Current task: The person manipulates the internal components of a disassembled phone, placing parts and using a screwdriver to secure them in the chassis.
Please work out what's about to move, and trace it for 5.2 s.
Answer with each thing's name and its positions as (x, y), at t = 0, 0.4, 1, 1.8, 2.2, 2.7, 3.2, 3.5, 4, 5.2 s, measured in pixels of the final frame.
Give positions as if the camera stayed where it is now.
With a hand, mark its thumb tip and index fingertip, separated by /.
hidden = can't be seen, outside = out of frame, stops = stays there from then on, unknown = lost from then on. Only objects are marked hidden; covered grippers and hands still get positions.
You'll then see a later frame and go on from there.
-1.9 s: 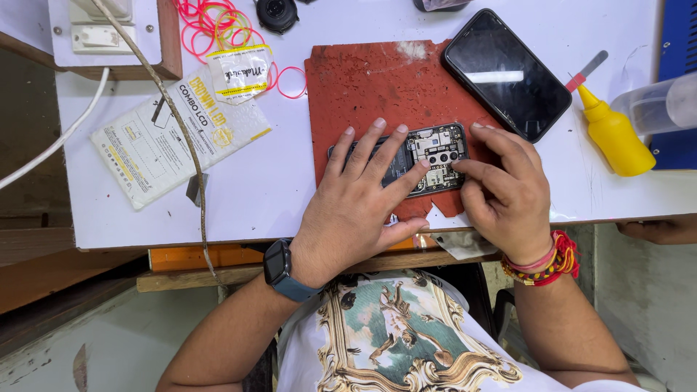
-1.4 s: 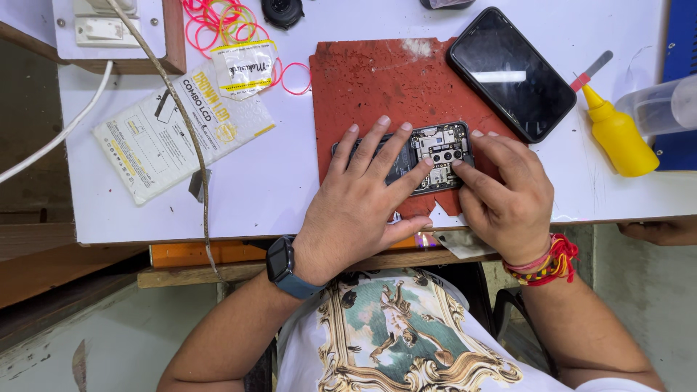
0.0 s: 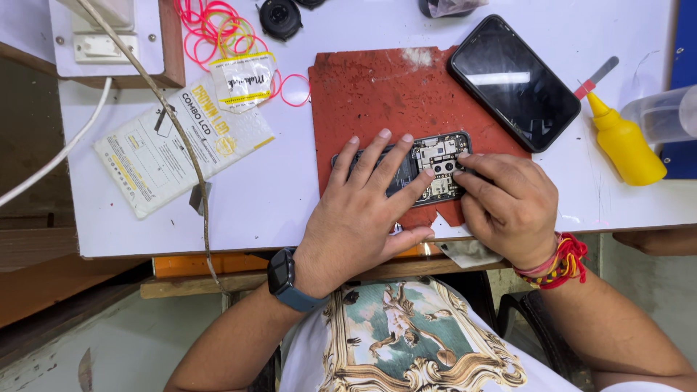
left hand: (430, 236)/(427, 174) (429, 236)/(426, 176) (430, 236)/(427, 175) (430, 237)/(428, 175) (431, 237)/(428, 175) (431, 238)/(426, 175) (431, 238)/(428, 175) (431, 239)/(428, 176) (432, 238)/(428, 176) (413, 220)/(410, 180)

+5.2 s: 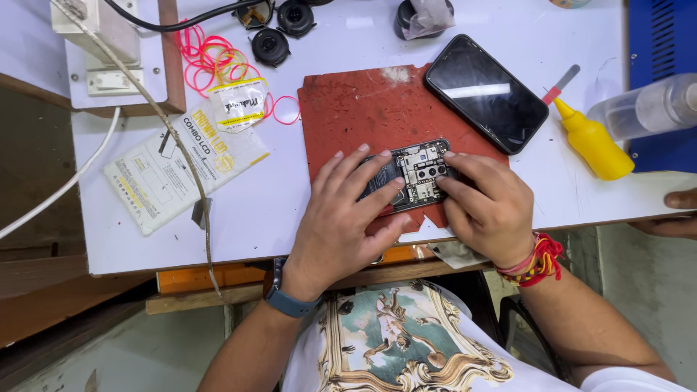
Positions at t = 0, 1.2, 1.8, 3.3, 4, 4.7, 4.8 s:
black smartphone in a case: (486, 94) (486, 94) (486, 94) (486, 94) (608, 53) (519, 94) (508, 90)
orange drawer with wooden front: (338, 278) (345, 260) (342, 269) (324, 274) (319, 273) (349, 303) (350, 311)
left hand: (405, 221)/(399, 183) (346, 285)/(338, 265) (342, 310)/(335, 307) (341, 265)/(337, 262) (341, 265)/(334, 257) (336, 343)/(331, 339) (335, 364)/(331, 359)
right hand: (453, 193)/(445, 179) (418, 273)/(422, 253) (424, 296)/(427, 291) (486, 177)/(501, 151) (594, 50)/(628, 5) (522, 151)/(532, 130) (519, 173)/(523, 159)

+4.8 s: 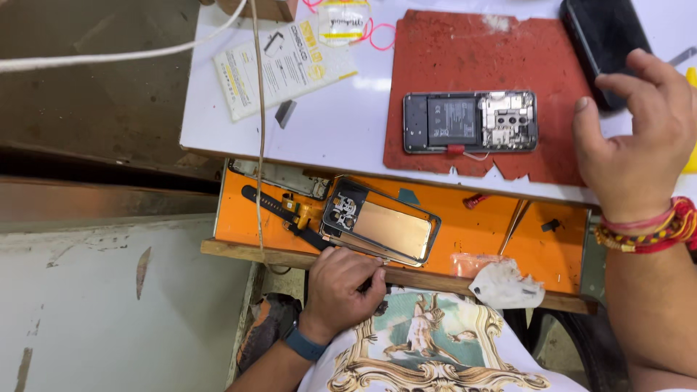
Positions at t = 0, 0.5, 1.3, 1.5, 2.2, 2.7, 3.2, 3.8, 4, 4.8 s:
red precision screwdriver: (476, 200) (509, 199) (571, 142) (544, 93) (524, 71) (505, 79) (507, 83) (508, 84) (530, 75) (591, 96)
orange drawer with wooden front: (401, 234) (394, 232) (402, 193) stops
left hand: (381, 269)/(378, 265) (377, 277)/(371, 278) (422, 175)/(413, 124) (439, 175)/(432, 116) (439, 171)/(433, 121) (438, 171)/(432, 120) (437, 169)/(433, 120) (435, 168)/(433, 121) stops
right hand: (600, 122)/(608, 105) (493, 242)/(474, 215) (598, 143)/(589, 133) (563, 95)/(566, 81) (522, 75)/(533, 61) (516, 86)/(519, 82) (508, 92)/(516, 72) (513, 91)/(527, 81) (538, 85)/(550, 77) (570, 104)/(590, 97)

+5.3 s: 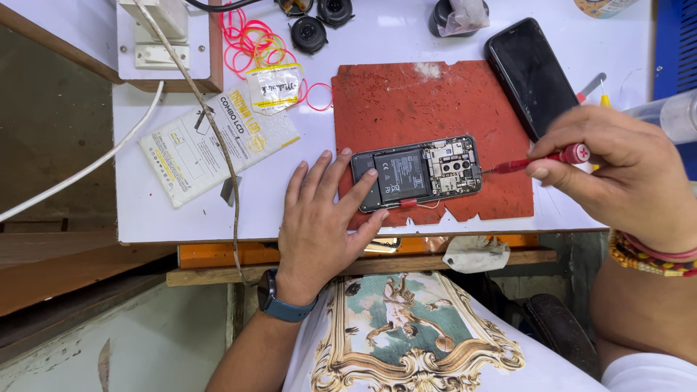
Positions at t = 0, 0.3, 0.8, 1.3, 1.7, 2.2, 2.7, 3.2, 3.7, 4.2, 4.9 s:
red precision screwdriver: (534, 162) (536, 158) (556, 194) (545, 206) (524, 217) (541, 188) (556, 161) (453, 134) (438, 139) (416, 143) (414, 146)
left hand: (381, 214)/(370, 173) (380, 213)/(369, 173) (434, 233)/(438, 192) (461, 232)/(464, 191) (462, 233)/(466, 190) (461, 237)/(465, 196) (467, 248)/(464, 192) (451, 227)/(467, 192) stops
right hand: (531, 169)/(538, 150) (537, 153)/(544, 153) (606, 172)/(575, 175) (551, 196)/(554, 190) (500, 202)/(516, 203) (535, 182)/(565, 176) (548, 162)/(615, 131) (449, 141)/(487, 87) (431, 146)/(446, 110) (432, 147)/(431, 134) (425, 145)/(431, 138)

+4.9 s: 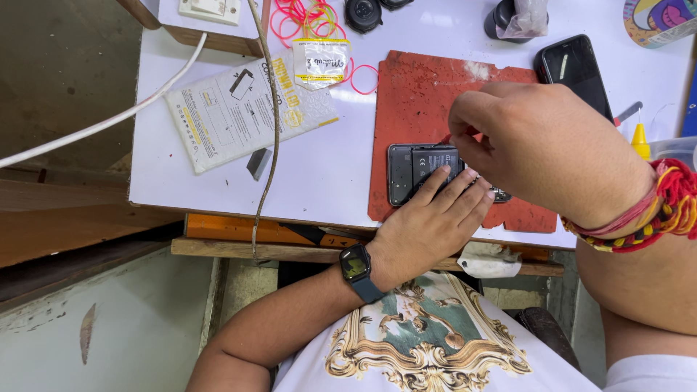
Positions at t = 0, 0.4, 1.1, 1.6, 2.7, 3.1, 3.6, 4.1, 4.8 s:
red precision screwdriver: (455, 138) (440, 145) (420, 143) hidden (414, 185) (418, 184) (425, 180) (426, 179) (407, 200)
left hand: (465, 226)/(486, 190) (467, 223)/(486, 189) (471, 223)/(490, 188) (470, 222)/(488, 189) (460, 222)/(472, 206) (463, 223)/(476, 203) (466, 222)/(474, 205) (464, 221)/(475, 200) (457, 226)/(466, 215)
right hand: (466, 139)/(474, 132) (429, 149)/(437, 141) (427, 160)/(425, 137) (427, 152)/(419, 131) (429, 202)/(427, 183) (428, 201)/(431, 181) (432, 198)/(427, 168) (432, 195)/(433, 167) (418, 211)/(423, 194)

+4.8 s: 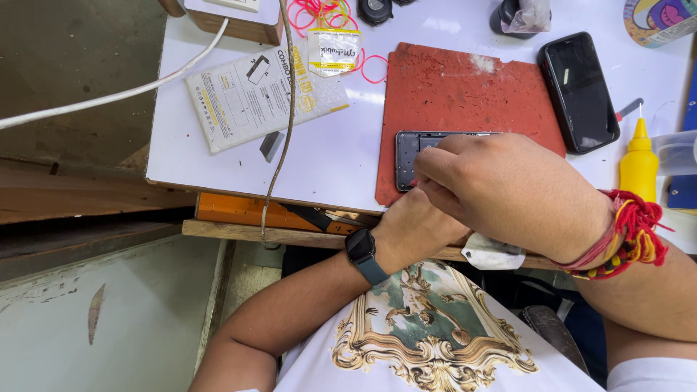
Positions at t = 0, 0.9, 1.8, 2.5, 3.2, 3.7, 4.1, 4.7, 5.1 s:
red precision screwdriver: (417, 183) hidden (415, 183) (419, 180) (569, 173) (570, 179) (573, 179) (554, 203) (460, 192)
left hand: (462, 217)/(471, 208) (460, 216)/(467, 208) (462, 220)/(472, 210) (459, 219)/(465, 207) (416, 201)/(412, 153) (417, 199)/(411, 153) (415, 199)/(408, 153) (394, 182)/(404, 150) (398, 176)/(403, 148)
right hand: (429, 193)/(433, 177) (431, 199)/(429, 181) (433, 202)/(421, 177) (425, 196)/(420, 169) (563, 181)/(576, 172) (602, 176)/(576, 178) (625, 172)/(580, 182) (590, 197)/(559, 195) (457, 191)/(464, 184)

